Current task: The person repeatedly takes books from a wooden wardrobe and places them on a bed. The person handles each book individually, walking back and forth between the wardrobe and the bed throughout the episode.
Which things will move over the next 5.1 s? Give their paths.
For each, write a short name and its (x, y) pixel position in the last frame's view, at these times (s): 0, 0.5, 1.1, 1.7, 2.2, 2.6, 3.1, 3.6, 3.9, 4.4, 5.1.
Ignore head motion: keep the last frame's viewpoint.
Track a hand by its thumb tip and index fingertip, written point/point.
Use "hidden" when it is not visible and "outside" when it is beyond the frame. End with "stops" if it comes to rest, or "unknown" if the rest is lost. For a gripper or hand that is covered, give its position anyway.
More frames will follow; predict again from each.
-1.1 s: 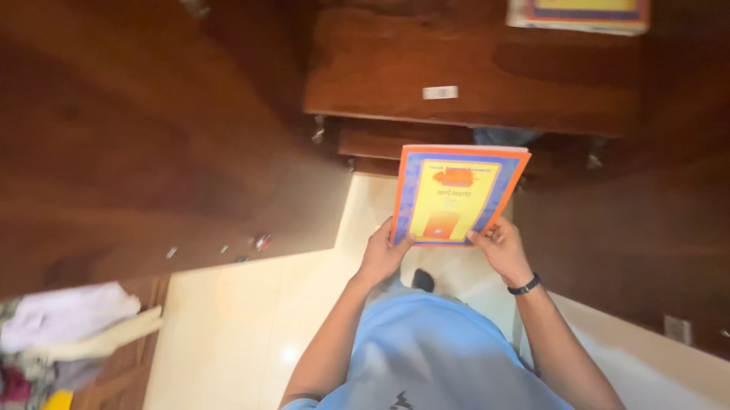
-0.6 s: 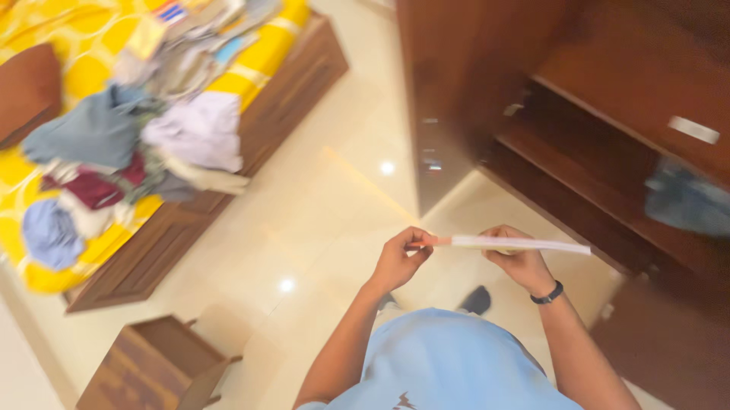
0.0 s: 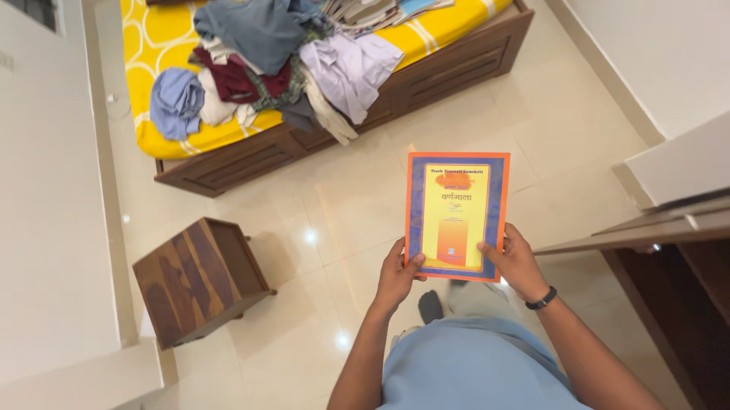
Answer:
yellow Sanskrit book with blue and orange border: (456, 216) (396, 144) (396, 74) (377, 19) outside outside outside outside outside outside hidden
left hand: (424, 255)/(417, 236) (375, 170)/(369, 160) (366, 76)/(363, 72) (340, 16)/(339, 16) outside outside outside outside outside (395, 13)/(406, 15) (454, 191)/(465, 197)
right hand: (480, 246)/(483, 225) (428, 150)/(427, 146) (425, 64)/(424, 62) outside outside outside outside outside outside (449, 13)/(439, 19) (484, 253)/(481, 246)

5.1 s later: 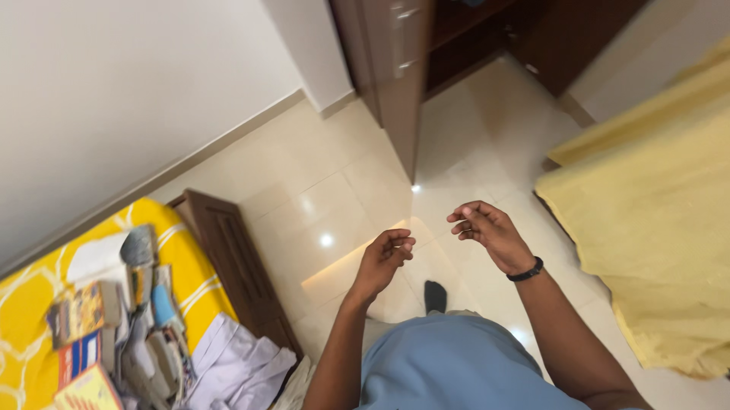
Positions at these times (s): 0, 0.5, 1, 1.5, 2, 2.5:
left hand: (408, 246)/(408, 235) (493, 205)/(492, 199) (559, 99)/(555, 100) (577, 17)/(573, 20) outside outside
right hand: (469, 211)/(459, 214) (553, 181)/(540, 182) (604, 88)/(592, 91) outside outside outside

